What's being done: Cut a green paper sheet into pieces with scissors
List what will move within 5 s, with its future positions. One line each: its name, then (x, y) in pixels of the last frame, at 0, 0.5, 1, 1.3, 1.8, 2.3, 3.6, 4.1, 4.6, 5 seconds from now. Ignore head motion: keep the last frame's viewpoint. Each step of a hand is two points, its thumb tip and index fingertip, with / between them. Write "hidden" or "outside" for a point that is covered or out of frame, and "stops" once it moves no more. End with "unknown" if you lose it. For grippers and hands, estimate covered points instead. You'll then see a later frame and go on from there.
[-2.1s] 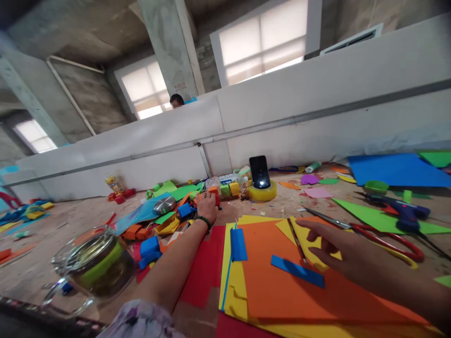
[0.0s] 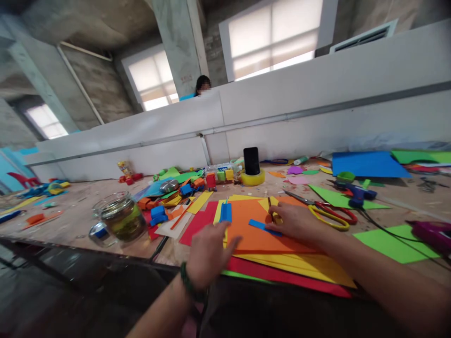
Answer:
stack of colored paper with orange top sheet: (273, 235) (273, 235) (273, 235) (273, 235) (274, 229) (267, 224) (265, 219) (262, 219) (262, 217) (264, 215)
yellow paper offcut: (275, 207) (275, 207) (297, 209) (304, 213) stops
wide folded blue paper strip: (226, 213) (214, 204) (208, 208) stops
brown pen: (271, 207) (319, 204) hidden hidden hidden hidden hidden hidden hidden hidden
left hand: (241, 236)/(231, 229) (215, 209)/(212, 203) (251, 259)/(248, 247) (239, 249)/(242, 255) (239, 247)/(240, 242) (233, 227)/(236, 229) (232, 234)/(236, 221) (234, 236)/(236, 224) (229, 224)/(232, 225) (228, 225)/(231, 226)
right hand: (268, 219)/(272, 217) (310, 208)/(319, 209) (301, 218)/(311, 224) (285, 233)/(284, 228) (290, 246)/(288, 254) (280, 237)/(275, 240) (276, 252)/(268, 232) (280, 240)/(288, 251) (277, 248)/(280, 254) (288, 246)/(287, 256)

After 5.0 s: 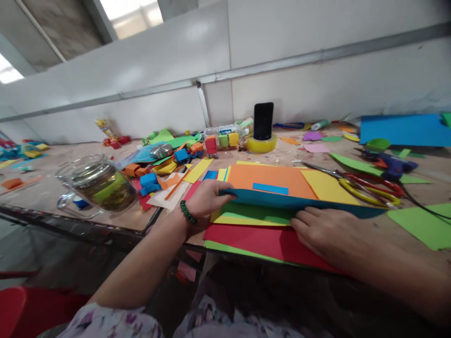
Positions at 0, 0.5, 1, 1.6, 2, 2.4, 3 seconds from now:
light green paper sheet: (243, 252) (243, 252) (243, 252) (243, 252) (243, 252) (293, 243) (284, 243)
stack of colored paper with orange top sheet: (278, 188) (280, 183) (282, 187) (281, 199) (281, 199) (283, 193) (283, 192)
left hand: (234, 197)/(237, 198) (233, 191)/(237, 191) (235, 196)/(239, 198) (238, 212)/(245, 211) (253, 235)/(252, 208) (240, 215)/(249, 215) (239, 215)/(249, 215)
right hand: (308, 223)/(304, 233) (329, 225)/(297, 220) unknown

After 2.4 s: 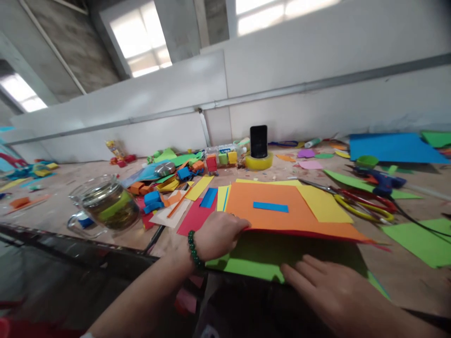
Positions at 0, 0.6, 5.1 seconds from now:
light green paper sheet: (289, 261) (281, 261) (296, 225)
stack of colored paper with orange top sheet: (279, 210) (280, 210) (293, 230)
left hand: (239, 233)/(248, 233) (238, 233)/(248, 233) (248, 221)/(247, 203)
right hand: (311, 275)/(283, 268) (326, 277)/(287, 259) (336, 248)/(348, 267)

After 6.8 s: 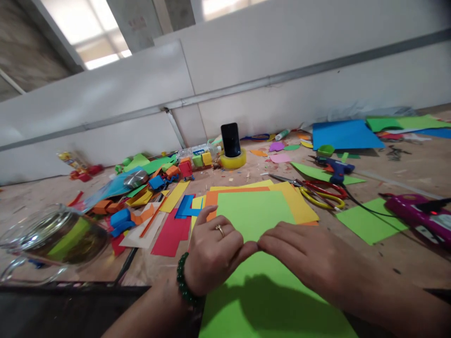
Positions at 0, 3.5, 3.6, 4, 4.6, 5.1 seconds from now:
light green paper sheet: (262, 265) (262, 227) (259, 221) (257, 216) (260, 218) (253, 215)
left hand: (256, 240)/(237, 252) (223, 234)/(207, 248) (225, 223)/(210, 234) (219, 212)/(220, 215) (226, 212)/(225, 199) (225, 192)/(226, 195)

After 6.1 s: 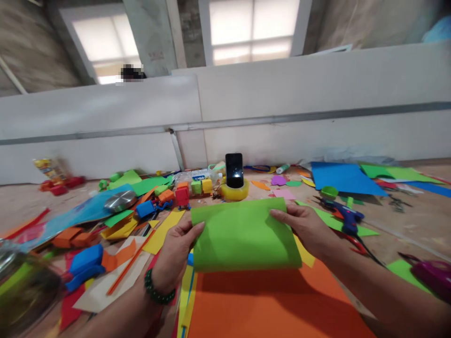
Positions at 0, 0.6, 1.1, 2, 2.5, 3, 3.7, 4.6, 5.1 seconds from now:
light green paper sheet: (243, 236) (247, 241) (251, 238) (249, 239) (251, 237) (253, 249) (255, 267) stops
left hand: (209, 224)/(209, 220) (211, 226)/(206, 222) (210, 225)/(208, 221) (211, 229)/(206, 227) (210, 226)/(208, 225) (215, 236)/(213, 230) (213, 247)/(218, 214) (232, 297)/(243, 260) (232, 294)/(246, 269)
right hand: (269, 211)/(265, 213) (273, 209)/(271, 215) (270, 208)/(270, 211) (274, 207)/(273, 213) (272, 205)/(273, 209) (267, 216)/(280, 229) (270, 237)/(283, 246) (270, 237)/(280, 242) (272, 242)/(269, 236)

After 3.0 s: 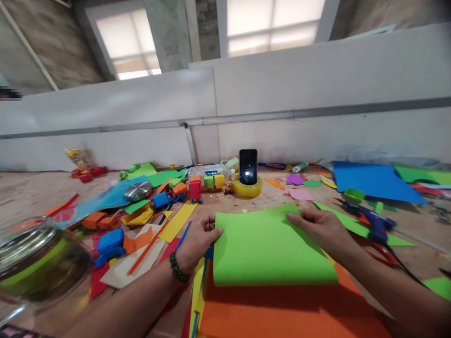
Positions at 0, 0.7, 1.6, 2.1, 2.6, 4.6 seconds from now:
light green paper sheet: (268, 248) (268, 265) (270, 270) (270, 269) (274, 259) (265, 265)
left hand: (228, 231)/(226, 225) (225, 242)/(231, 210) (243, 292)/(256, 258) (244, 289)/(258, 266) (242, 288)/(257, 267) outside/(261, 299)
right hand: (285, 216)/(298, 230) (285, 237)/(298, 247) (285, 237)/(295, 244) (287, 242)/(284, 236) (263, 314)/(259, 312) unknown

